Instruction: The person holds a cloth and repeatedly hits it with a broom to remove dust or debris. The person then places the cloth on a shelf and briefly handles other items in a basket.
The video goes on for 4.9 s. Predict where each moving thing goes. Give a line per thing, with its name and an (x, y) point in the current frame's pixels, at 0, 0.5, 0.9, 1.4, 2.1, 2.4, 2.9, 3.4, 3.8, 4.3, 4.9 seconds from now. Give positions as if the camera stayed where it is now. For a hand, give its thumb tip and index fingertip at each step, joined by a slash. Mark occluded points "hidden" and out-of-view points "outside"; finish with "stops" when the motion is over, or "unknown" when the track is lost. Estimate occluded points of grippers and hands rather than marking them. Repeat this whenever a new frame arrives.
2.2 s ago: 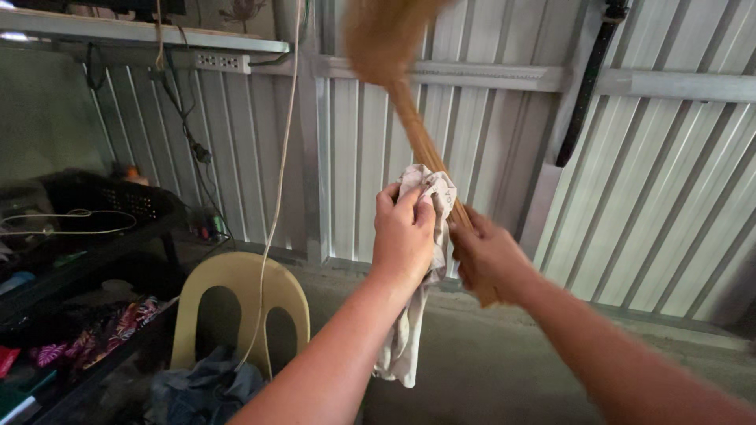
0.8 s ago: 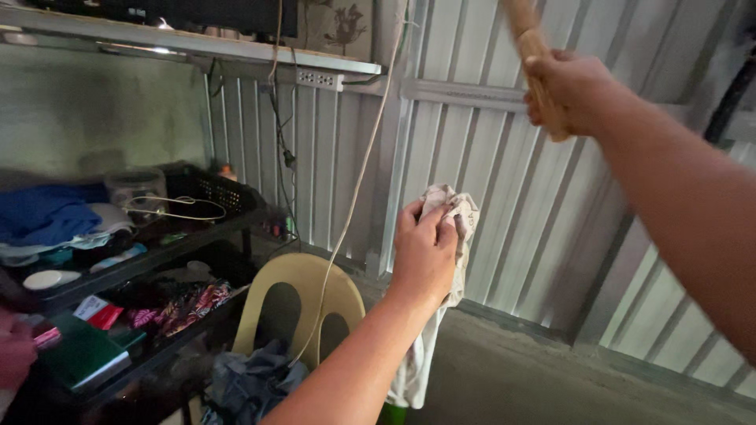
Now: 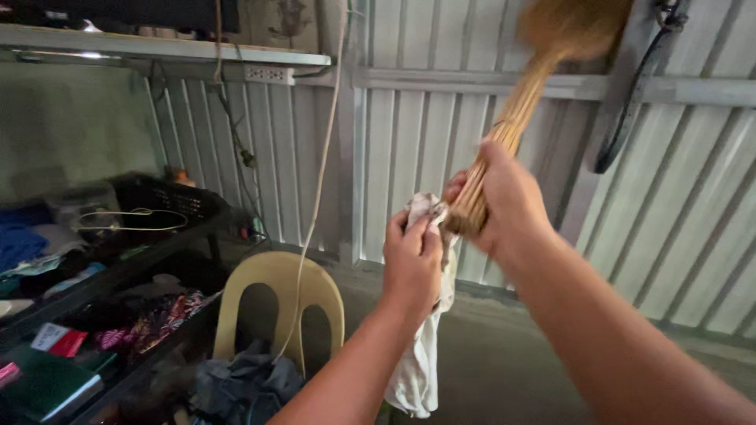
dirty white cloth: (437, 297) (451, 324) (474, 340) (481, 341) (470, 347) (473, 347) (457, 349) (433, 350) (424, 353) (415, 354) (427, 361)
short straw broom: (515, 112) (562, 183) (542, 207) (516, 236) (595, 261) (510, 236) (513, 281) (463, 271) (583, 352) (445, 306) (452, 292)
left hand: (432, 225)/(432, 209) (448, 253)/(450, 238) (471, 265)/(471, 252) (469, 271)/(467, 258) (459, 277)/(460, 263) (464, 275)/(464, 260) (447, 279)/(447, 266) (416, 281)/(417, 269) (407, 283)/(408, 269) (398, 286)/(398, 274) (413, 292)/(414, 284)
right hand: (485, 153)/(480, 165) (504, 270)/(507, 270) (514, 308)/(514, 307) (532, 339)/(531, 341) (547, 320)/(547, 325) (529, 360)/(536, 352) (550, 356)/(552, 369) (552, 321)/(513, 330) (531, 348)/(536, 354) (512, 328)/(462, 336) (523, 324)/(488, 336)

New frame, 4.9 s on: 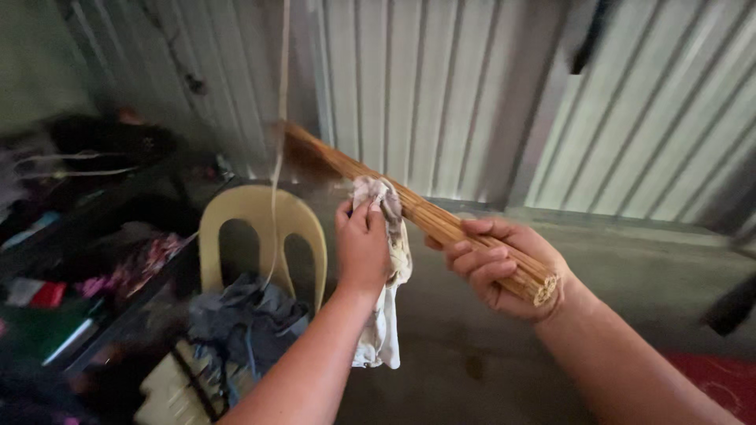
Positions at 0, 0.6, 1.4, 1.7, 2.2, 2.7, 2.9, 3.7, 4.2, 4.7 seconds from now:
dirty white cloth: (392, 272) (479, 281) (561, 259) (573, 259) (582, 261) (583, 267) (584, 278) (604, 285) (626, 299) (640, 300)
short straw broom: (408, 203) (597, 256) (669, 171) (697, 266) (688, 274) (642, 236) (712, 305) (666, 238) (733, 240) outside
left hand: (374, 208)/(377, 200) (471, 211)/(475, 200) (560, 187)/(565, 178) (571, 190)/(576, 182) (583, 192)/(586, 185) (580, 193)/(580, 194) (578, 196)/(580, 208) (610, 213)/(613, 202) (639, 219)/(650, 218) (658, 220)/(668, 219)
right hand: (476, 228)/(443, 242) (579, 291)/(581, 299) (636, 259)/(643, 259) (677, 260)/(676, 273) (697, 279)/(686, 291) (647, 311)/(649, 318) (687, 308)/(688, 318) (697, 292)/(680, 303) (729, 325)/(700, 323) (738, 326)/(733, 335)

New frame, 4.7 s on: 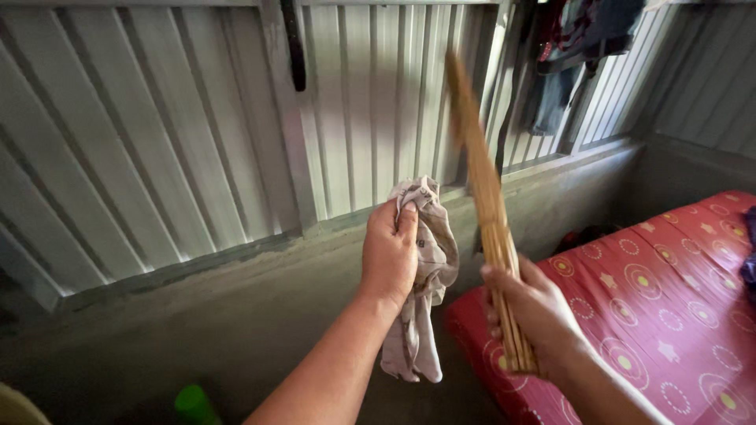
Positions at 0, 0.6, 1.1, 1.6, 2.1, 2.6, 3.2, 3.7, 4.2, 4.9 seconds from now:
dirty white cloth: (424, 277) (430, 263) (440, 243) (445, 213) (445, 177) (443, 147) (442, 150) (461, 172) (471, 186) (523, 216)
short straw broom: (486, 195) (473, 254) (466, 159) (528, 106) outside outside outside (511, 85) (483, 209) (516, 295)
left hand: (411, 203)/(420, 198) (419, 194)/(428, 190) (453, 183)/(432, 162) (447, 152)/(435, 122) (452, 107)/(435, 72) (450, 82)/(437, 55) (447, 84)/(438, 58) (466, 109)/(456, 82) (474, 126)/(464, 99) (527, 162)/(520, 131)
right hand: (486, 268)/(488, 273) (478, 284)/(478, 296) (472, 284)/(487, 257) (501, 224)/(507, 203) (499, 86)/(508, 71) (510, 18)/(514, 28) (500, 1)/outside (487, 138)/(482, 157) (478, 240)/(474, 258) (504, 306)/(504, 320)

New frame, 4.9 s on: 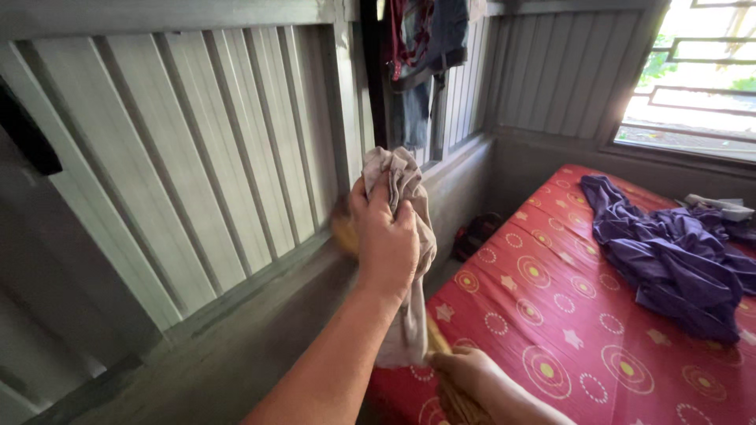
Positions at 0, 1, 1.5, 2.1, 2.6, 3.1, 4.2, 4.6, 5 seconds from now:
dirty white cloth: (417, 260) (417, 274) (399, 277) (426, 280) (457, 283) (481, 297) (596, 384) outside hidden
short straw broom: (432, 333) (450, 295) (435, 271) (465, 255) (465, 322) (496, 328) (654, 400) outside hidden
left hand: (406, 203)/(389, 171) (398, 203)/(391, 182) (389, 211)/(366, 203) (410, 211)/(403, 196) (445, 204)/(434, 187) (474, 213)/(463, 193) (591, 266)/(569, 225) outside unknown
right hand: (425, 351)/(428, 364) (471, 337)/(474, 345) (449, 335)/(451, 330) (471, 330)/(471, 314) (481, 382)/(471, 363) (511, 383)/(497, 355) outside outside unknown

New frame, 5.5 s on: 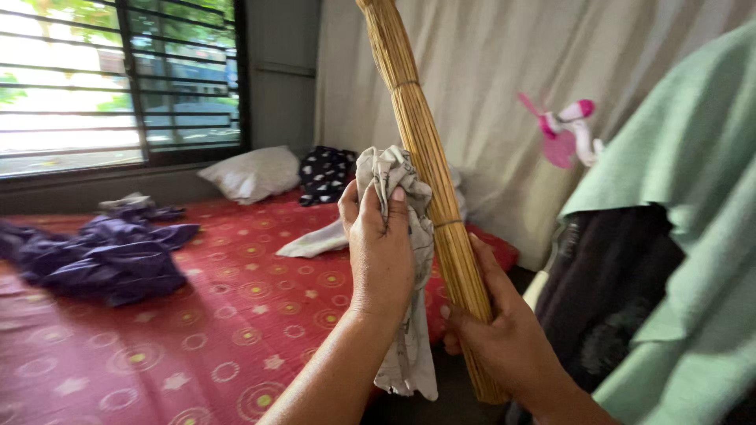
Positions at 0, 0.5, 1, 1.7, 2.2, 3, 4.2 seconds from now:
dirty white cloth: (417, 269) (557, 319) (707, 413) outside hidden hidden hidden
short straw broom: (425, 153) (638, 163) outside outside hidden hidden hidden
left hand: (397, 191)/(394, 179) (554, 222)/(548, 203) (749, 312)/(754, 278) outside unknown
right hand: (445, 310)/(470, 238) (611, 314)/(693, 239) outside outside unknown

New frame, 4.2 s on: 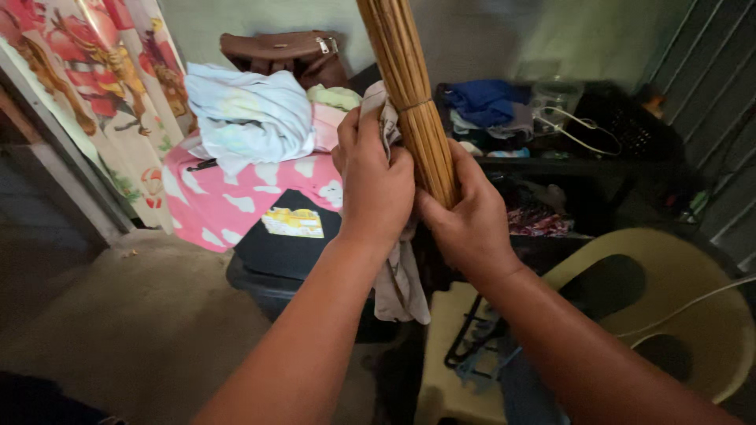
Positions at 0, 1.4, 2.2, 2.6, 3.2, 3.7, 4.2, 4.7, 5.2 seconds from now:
dirty white cloth: (402, 230) (507, 226) (493, 213) (494, 187) (461, 138) (469, 132) (480, 121) (491, 124) (486, 127)
short straw broom: (406, 83) (523, 74) (528, 80) (539, 108) (539, 80) (567, 52) outside (635, 21) (592, 41)
left hand: (396, 153)/(378, 99) (508, 145)/(503, 93) (498, 147)/(489, 108) (510, 124)/(507, 90) (477, 83)/(479, 51) (486, 81)/(491, 45) (498, 69)/(505, 33) (508, 76)/(516, 40) (502, 79)/(508, 45)
right hand: (416, 189)/(436, 137) (532, 192)/(551, 141) (529, 199)/(552, 147) (556, 160)/(527, 161) (540, 108)/(521, 115) (564, 84)/(541, 100) outside/(620, 12) (615, 52)/(602, 67) (571, 76)/(555, 92)

